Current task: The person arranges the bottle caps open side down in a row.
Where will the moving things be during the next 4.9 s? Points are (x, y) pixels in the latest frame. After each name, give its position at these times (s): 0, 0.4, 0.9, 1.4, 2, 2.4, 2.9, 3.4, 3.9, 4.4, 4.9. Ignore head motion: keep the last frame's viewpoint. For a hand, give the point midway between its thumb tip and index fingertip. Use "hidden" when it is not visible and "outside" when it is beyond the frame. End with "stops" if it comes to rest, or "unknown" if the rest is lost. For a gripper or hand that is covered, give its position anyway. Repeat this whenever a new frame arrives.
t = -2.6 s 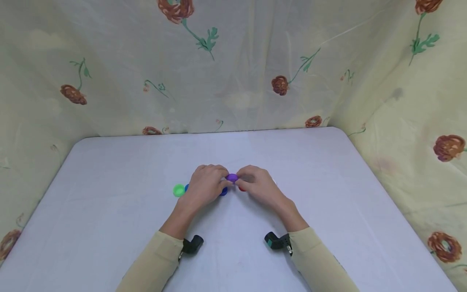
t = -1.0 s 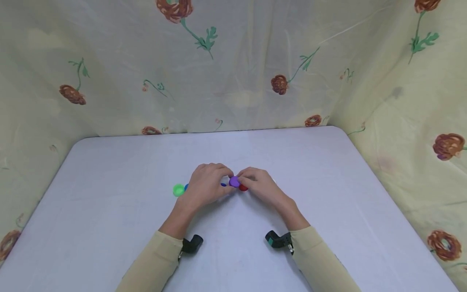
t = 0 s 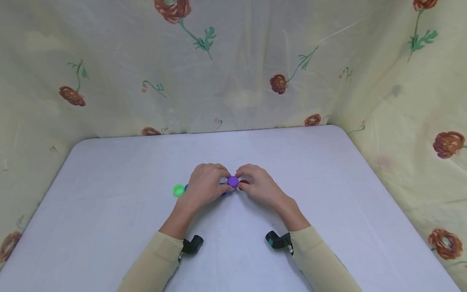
left hand: (238, 180) (237, 180) (236, 183) (237, 183) (237, 183) (237, 183) (236, 182) (232, 181) (226, 183) stops
right hand: (242, 179) (242, 179) (241, 182) (242, 182) (242, 181) (242, 181) (241, 181) (241, 180) (235, 181) (230, 182) (230, 184)

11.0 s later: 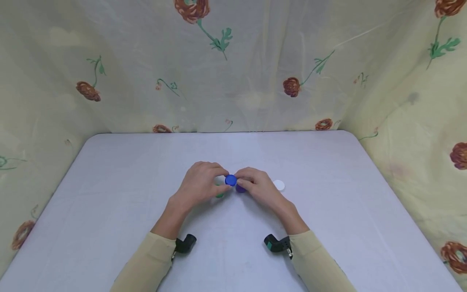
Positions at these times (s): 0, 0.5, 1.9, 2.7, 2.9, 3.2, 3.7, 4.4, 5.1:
left hand: (235, 180) (236, 181) (235, 184) (236, 185) (236, 184) (236, 184) (235, 184) (231, 184) (227, 185)

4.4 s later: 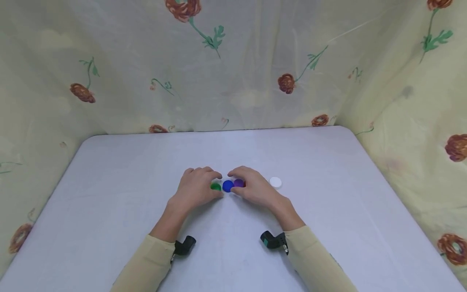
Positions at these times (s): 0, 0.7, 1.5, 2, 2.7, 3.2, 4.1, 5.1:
right hand: (236, 179) (230, 181) (232, 180) (226, 182) stops

